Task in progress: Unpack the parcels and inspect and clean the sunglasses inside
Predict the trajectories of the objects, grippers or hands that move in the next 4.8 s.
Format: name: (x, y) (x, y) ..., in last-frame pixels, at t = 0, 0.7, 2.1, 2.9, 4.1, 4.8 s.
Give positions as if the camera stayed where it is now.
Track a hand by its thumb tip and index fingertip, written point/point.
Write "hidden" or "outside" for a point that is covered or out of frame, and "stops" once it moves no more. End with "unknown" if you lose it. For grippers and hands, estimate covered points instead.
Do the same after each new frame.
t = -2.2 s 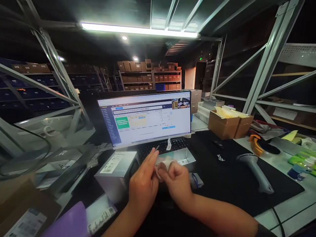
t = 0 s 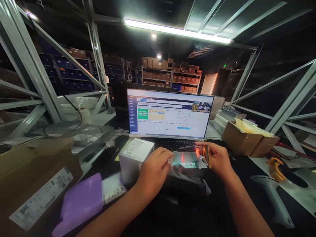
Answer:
red mirrored sunglasses: (190, 157) (189, 155) (245, 191) outside (214, 225) (205, 236)
grey drawstring pouch: (188, 182) (188, 182) (187, 170) (184, 189) (179, 188) (175, 175)
left hand: (170, 157)/(177, 159) (172, 156)/(175, 161) (177, 150)/(175, 150) (196, 225)/(195, 221) (188, 221)/(191, 232) (193, 206)/(202, 215)
right hand: (201, 148)/(196, 146) (200, 154)/(196, 151) (273, 214)/(264, 205) outside outside outside/(220, 235)

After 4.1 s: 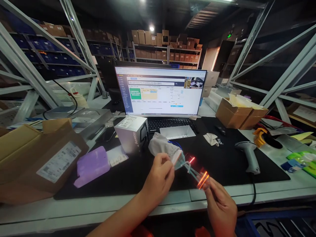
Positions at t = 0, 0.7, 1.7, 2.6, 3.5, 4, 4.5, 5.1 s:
red mirrored sunglasses: (193, 171) (183, 177) (177, 161) hidden hidden hidden hidden hidden
grey drawstring pouch: (165, 149) (162, 140) (165, 145) (157, 148) (158, 151) (166, 157) (167, 155) (166, 151)
left hand: (172, 169)/(173, 175) (178, 161)/(182, 164) (168, 165)/(169, 174) (150, 171)/(153, 171) (146, 163)/(143, 174) (148, 179)/(134, 191) (152, 176)/(157, 190) (151, 175)/(155, 190)
right hand: (206, 185)/(201, 178) (200, 185)/(193, 174) (184, 175)/(180, 172) (165, 158)/(163, 159) (169, 167)/(168, 173) (194, 160)/(189, 160) (173, 181)/(170, 157) (172, 171)/(166, 160)

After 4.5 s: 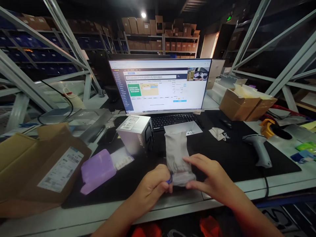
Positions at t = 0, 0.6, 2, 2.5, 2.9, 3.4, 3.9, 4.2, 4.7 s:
grey drawstring pouch: (178, 158) (176, 154) (180, 142) (176, 143) (203, 143) (168, 168) (167, 162) (173, 160) hidden
black glasses case: hidden hidden (178, 169) (178, 169) (181, 174) (174, 176) (171, 173) (173, 173) (173, 160)
left hand: (166, 186)/(171, 197) (166, 185)/(169, 197) (165, 151)/(167, 156) (170, 153)/(171, 147) (167, 176)/(174, 173) (167, 183)/(174, 180) (168, 176)/(161, 166) (165, 174)/(163, 163) (163, 172)/(155, 152)
right hand: (186, 186)/(182, 160) (185, 175)/(177, 164) (238, 137)/(243, 132) (183, 149)/(174, 134) (194, 148)/(201, 132) (175, 164)/(169, 163) (180, 173)/(172, 163) (184, 182)/(177, 163) (186, 169)/(177, 144)

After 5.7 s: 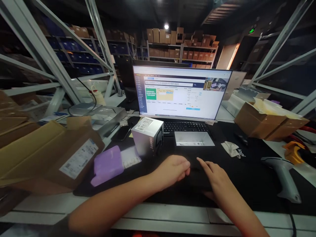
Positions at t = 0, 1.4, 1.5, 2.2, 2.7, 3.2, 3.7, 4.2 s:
black glasses case: (195, 179) (190, 186) (191, 186) (193, 192) (189, 184) (200, 187) (233, 173) (215, 154)
white box tray: (194, 140) (194, 140) (194, 140) (194, 140) (194, 140) (194, 140) (194, 140) (182, 160)
left hand: (192, 164)/(187, 176) (176, 201)/(180, 190) (174, 201)/(178, 195) (174, 195)/(176, 199) (178, 212)/(181, 165) (175, 192)/(197, 165) (200, 173)/(193, 143) (178, 173)/(178, 178)
right hand: (209, 187)/(198, 160) (171, 195)/(161, 188) (169, 198)/(161, 189) (222, 169)/(215, 172) (208, 212)/(199, 202) (217, 155)/(212, 156) (257, 170)/(273, 158) (231, 142)/(233, 135)

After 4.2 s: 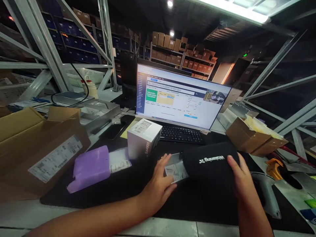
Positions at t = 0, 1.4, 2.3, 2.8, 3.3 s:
black glasses case: (210, 166) (201, 158) hidden hidden hidden
white box tray: (177, 169) (201, 166) hidden hidden hidden
white box lid with sunglasses picture: (144, 139) (142, 139) (171, 171) (166, 175) (176, 163)
left hand: (172, 183)/(171, 189) (130, 132)/(119, 128) (160, 177)/(148, 156) unknown
right hand: (228, 156)/(228, 149) (207, 179)/(219, 156) (178, 206)/(206, 168) (190, 236)/(188, 167) (260, 184)/(270, 184)

